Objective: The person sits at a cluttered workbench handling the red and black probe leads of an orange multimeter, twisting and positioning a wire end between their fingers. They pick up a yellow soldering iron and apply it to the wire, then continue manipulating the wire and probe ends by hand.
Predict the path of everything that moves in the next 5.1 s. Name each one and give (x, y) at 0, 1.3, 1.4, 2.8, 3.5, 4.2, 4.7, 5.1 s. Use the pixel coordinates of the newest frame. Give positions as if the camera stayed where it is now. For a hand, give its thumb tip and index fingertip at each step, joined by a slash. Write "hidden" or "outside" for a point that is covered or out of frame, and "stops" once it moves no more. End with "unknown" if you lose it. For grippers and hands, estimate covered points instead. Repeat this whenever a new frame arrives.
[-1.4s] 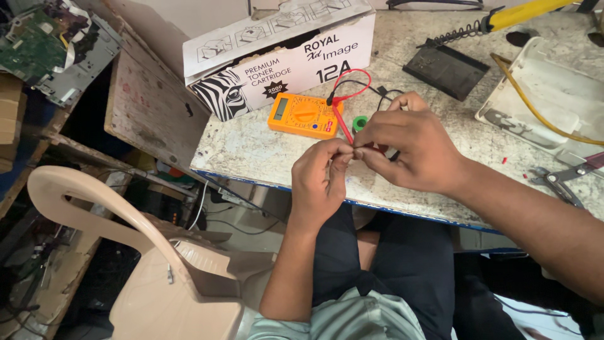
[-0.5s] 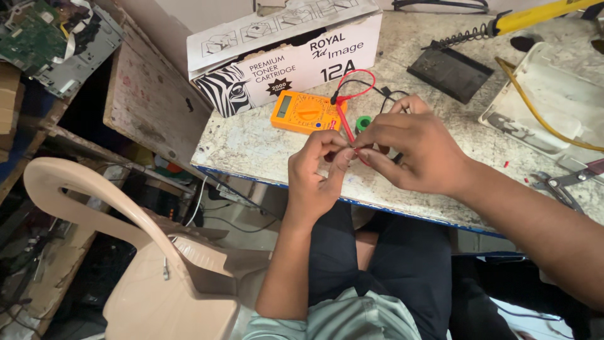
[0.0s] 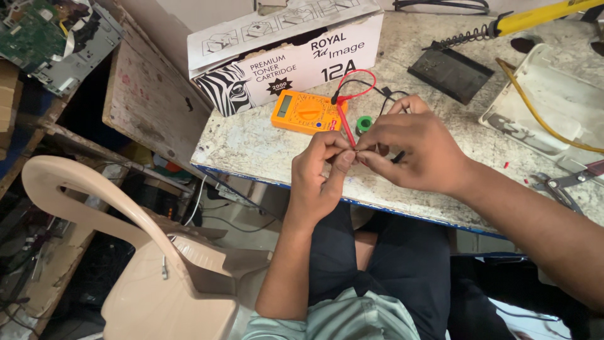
right hand: (361, 162)/(364, 152) (368, 154)/(367, 150) (366, 160)/(367, 152) (365, 154)/(358, 145) (362, 156)/(362, 147) (363, 159)/(368, 148) (365, 150)/(366, 143) (364, 152)/(361, 142)

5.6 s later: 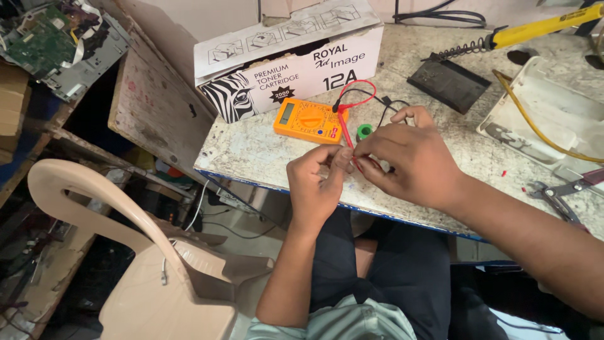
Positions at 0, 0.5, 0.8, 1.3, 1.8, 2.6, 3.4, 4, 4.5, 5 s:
red multimeter probe lead: (351, 147) (352, 151) (352, 152) (366, 150) (365, 152) (359, 141) (362, 144) (362, 146) stops
left hand: (350, 150)/(348, 154) (345, 152)/(344, 154) (338, 149)/(337, 153) (364, 161)/(355, 159) (370, 161)/(349, 148) (356, 151)/(355, 138) (342, 158)/(339, 156) (357, 159)/(356, 146) (350, 160)/(350, 148) (351, 165)/(348, 156)
right hand: (359, 166)/(362, 158) (358, 169)/(361, 152) (358, 172)/(359, 159) (385, 142)/(365, 128) (373, 144)/(384, 130) (369, 156)/(373, 149) (373, 157)/(376, 154) (375, 157)/(378, 153) (374, 155)/(376, 155) (381, 151)/(383, 155)

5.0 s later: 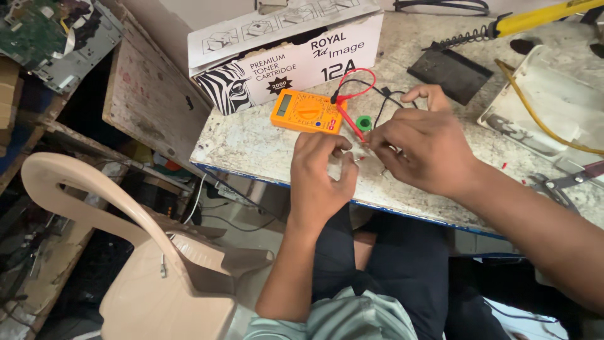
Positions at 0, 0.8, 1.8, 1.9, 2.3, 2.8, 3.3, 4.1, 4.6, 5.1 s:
left hand: (349, 158)/(346, 148) (345, 167)/(345, 161) (357, 143)/(371, 135) (355, 148)/(368, 135) (357, 143)/(369, 132) (356, 145)/(370, 135) (358, 139)/(360, 135) (359, 140)/(360, 135) (363, 149)/(367, 142) (359, 144)/(364, 139)
right hand: (380, 143)/(381, 147) (381, 142)/(374, 133) (392, 151)/(382, 141) (391, 151)/(383, 138) (392, 150)/(384, 138) (392, 152)/(383, 138) (389, 147)/(388, 134) (382, 156)/(381, 139) (385, 153)/(381, 141) (388, 158)/(379, 144)

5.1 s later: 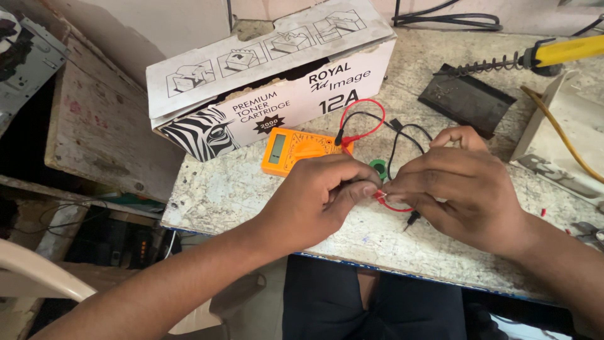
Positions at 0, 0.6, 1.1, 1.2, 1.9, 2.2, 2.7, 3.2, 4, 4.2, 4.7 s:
red multimeter probe lead: (380, 197) (380, 198) (387, 205) (386, 206) (381, 204) (378, 205) (377, 210) (378, 222) (374, 227) stops
yellow soldering iron: (555, 53) (555, 53) (555, 53) (555, 53) (555, 53) (555, 53) (555, 53) (555, 53) (555, 53) (555, 53) outside
left hand: (371, 190)/(375, 182) (375, 194)/(378, 184) (383, 206)/(384, 195) (382, 206)/(383, 195) (374, 205)/(374, 193) (374, 205)/(373, 191) (374, 211)/(373, 197) (371, 227)/(372, 211) (365, 238)/(367, 226) stops
right hand: (403, 201)/(393, 189) (403, 198)/(396, 194) (401, 204)/(399, 199) (402, 207)/(395, 201) (395, 204)/(395, 194) (393, 205)/(395, 194) (392, 215)/(397, 192) (395, 256)/(393, 205) (526, 108)/(548, 136) (559, 59)/(557, 88) outside/(589, 54)

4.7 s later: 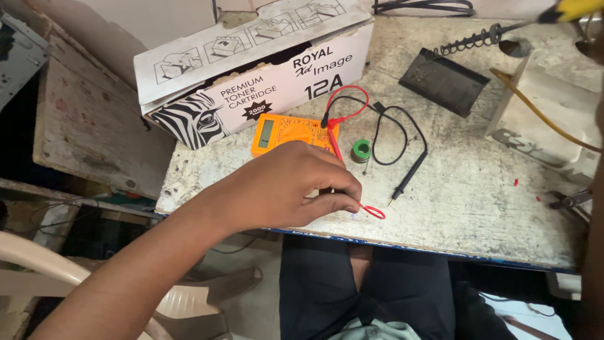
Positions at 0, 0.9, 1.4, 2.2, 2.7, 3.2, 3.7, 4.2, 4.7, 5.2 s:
yellow soldering iron: (578, 8) (528, 68) (462, 112) (459, 115) (457, 117) (457, 117) (473, 115) (495, 124) (490, 129) (485, 131)
left hand: (353, 213)/(354, 201) (347, 208)/(351, 199) (342, 216)/(342, 212) (343, 217)/(342, 211) (343, 217)/(342, 211) (344, 217)/(343, 211) (342, 217)/(341, 212) (347, 221)/(345, 213) stops
right hand: (572, 15)/(556, 35) (568, 46)/(547, 54) (492, 99)/(471, 99) (488, 98)/(469, 99) (485, 99)/(466, 101) (484, 101)/(465, 101) (509, 95)/(487, 91) (533, 88)/(501, 101) (530, 85)/(503, 111) (537, 91)/(506, 109)

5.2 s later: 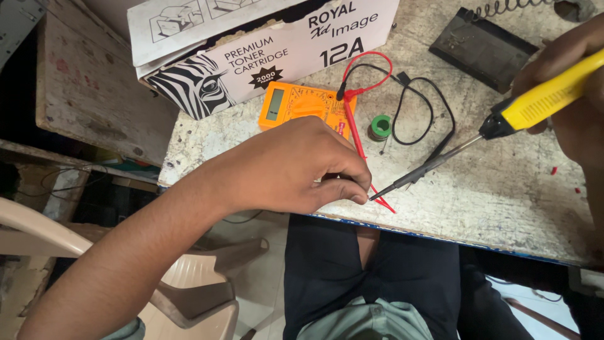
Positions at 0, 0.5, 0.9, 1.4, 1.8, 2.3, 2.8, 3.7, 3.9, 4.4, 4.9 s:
yellow soldering iron: (527, 110) (524, 110) (522, 111) (521, 110) (533, 98) (557, 77) (562, 77) hidden hidden outside outside
left hand: (359, 204)/(359, 194) (361, 203)/(361, 193) (358, 203)/(360, 195) (360, 203)/(360, 196) (360, 202)/(361, 194) (361, 204)/(363, 195) (362, 204)/(362, 193) (364, 184)/(368, 180) (365, 182)/(369, 178) stops
right hand: (594, 64)/(549, 85) (586, 65)/(544, 83) (576, 72)/(539, 82) (572, 77)/(540, 80) (572, 78)/(542, 75) (574, 85)/(548, 73) (572, 89)/(549, 69) (568, 90)/(556, 55) (574, 90)/(562, 51) (555, 94)/(547, 47) (491, 115)/(474, 64)

